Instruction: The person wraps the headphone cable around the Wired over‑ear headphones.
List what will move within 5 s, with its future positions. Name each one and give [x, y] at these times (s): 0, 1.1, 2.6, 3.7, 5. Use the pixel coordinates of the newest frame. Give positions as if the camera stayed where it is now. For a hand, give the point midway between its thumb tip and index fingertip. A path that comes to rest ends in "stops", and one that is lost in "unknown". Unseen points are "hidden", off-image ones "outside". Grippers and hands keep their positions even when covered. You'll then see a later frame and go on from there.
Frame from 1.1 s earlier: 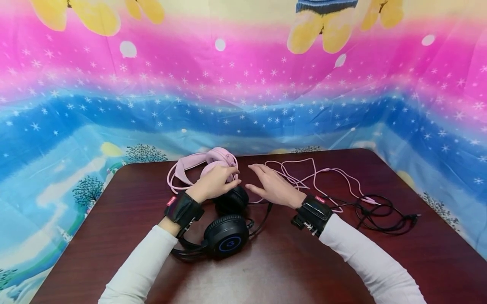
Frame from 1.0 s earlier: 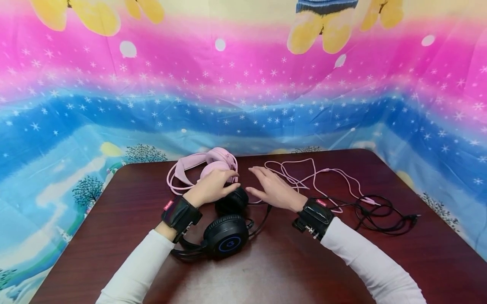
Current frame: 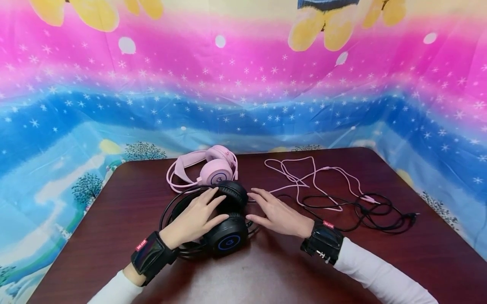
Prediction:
black wired over-ear headphones: [216, 222] [216, 222] [218, 218] [232, 188] [242, 175]
left hand: [225, 207] [184, 215] [176, 220] [192, 178] [188, 161]
right hand: [248, 206] [234, 227] [241, 229] [266, 205] unknown

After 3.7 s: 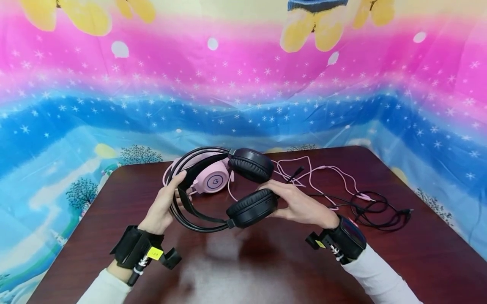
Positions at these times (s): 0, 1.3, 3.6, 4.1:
black wired over-ear headphones: [227, 189] [237, 176] [232, 157] [221, 148]
left hand: [187, 179] [182, 163] [184, 159] [171, 154]

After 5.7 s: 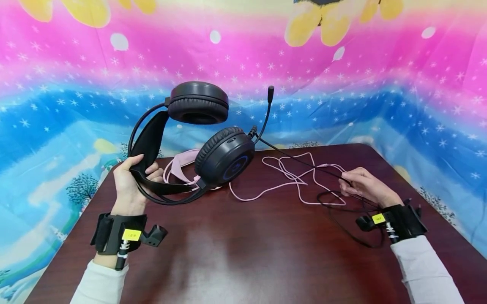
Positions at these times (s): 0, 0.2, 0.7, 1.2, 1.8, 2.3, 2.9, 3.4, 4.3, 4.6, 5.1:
black wired over-ear headphones: [195, 142] [189, 141] [205, 160] [225, 183] [234, 192] [237, 184] [227, 166] [228, 155] [227, 147] [228, 147] [230, 144]
left hand: [148, 151] [143, 149] [163, 152] [183, 162] [194, 171] [197, 165] [183, 164] [183, 157] [181, 151] [182, 151] [184, 148]
right hand: [346, 186] [347, 192] [325, 173] [299, 129] [279, 134] [257, 163] [241, 179] [247, 191] [267, 208] [271, 212] [281, 202]

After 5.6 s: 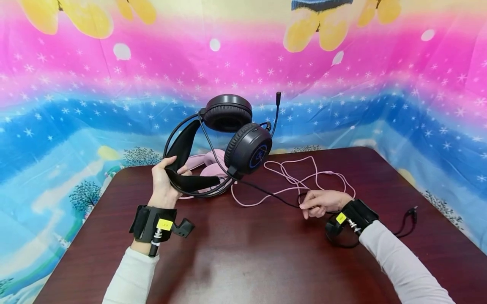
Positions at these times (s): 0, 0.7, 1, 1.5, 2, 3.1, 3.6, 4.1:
black wired over-ear headphones: [220, 146] [222, 153] [218, 154] [224, 163] [229, 178] [240, 208] [244, 210] [237, 194]
left hand: [175, 154] [179, 154] [176, 155] [185, 157] [190, 165] [203, 180] [210, 180] [200, 171]
right hand: [304, 214] [311, 199] [316, 195] [312, 179] [302, 146] [276, 141] [264, 147] [267, 158]

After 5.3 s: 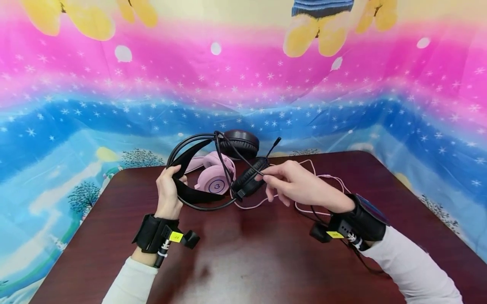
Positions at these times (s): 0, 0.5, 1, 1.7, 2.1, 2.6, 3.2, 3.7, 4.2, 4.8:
black wired over-ear headphones: [220, 171] [213, 164] [203, 158] [200, 155] [204, 153] [209, 152] [212, 154] [216, 155] [219, 157] [232, 170]
left hand: [178, 164] [172, 163] [162, 163] [157, 163] [160, 162] [162, 162] [169, 163] [176, 162] [179, 163] [188, 166]
right hand: [258, 182] [265, 193] [283, 210] [309, 239] [317, 252] [307, 259] [293, 245] [297, 228] [295, 215] [288, 197]

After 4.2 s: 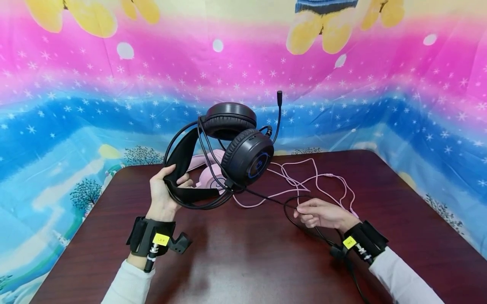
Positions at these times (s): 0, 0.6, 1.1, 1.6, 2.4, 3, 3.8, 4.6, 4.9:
black wired over-ear headphones: [221, 155] [234, 168] [236, 175] [239, 183] [244, 205] [247, 215] [244, 216] [241, 210] [239, 209]
left hand: [180, 162] [190, 164] [195, 167] [197, 172] [206, 181] [210, 185] [208, 187] [207, 182] [203, 181]
right hand: [297, 214] [290, 196] [290, 184] [281, 173] [283, 174] [277, 179] [273, 172] [264, 171] [262, 169]

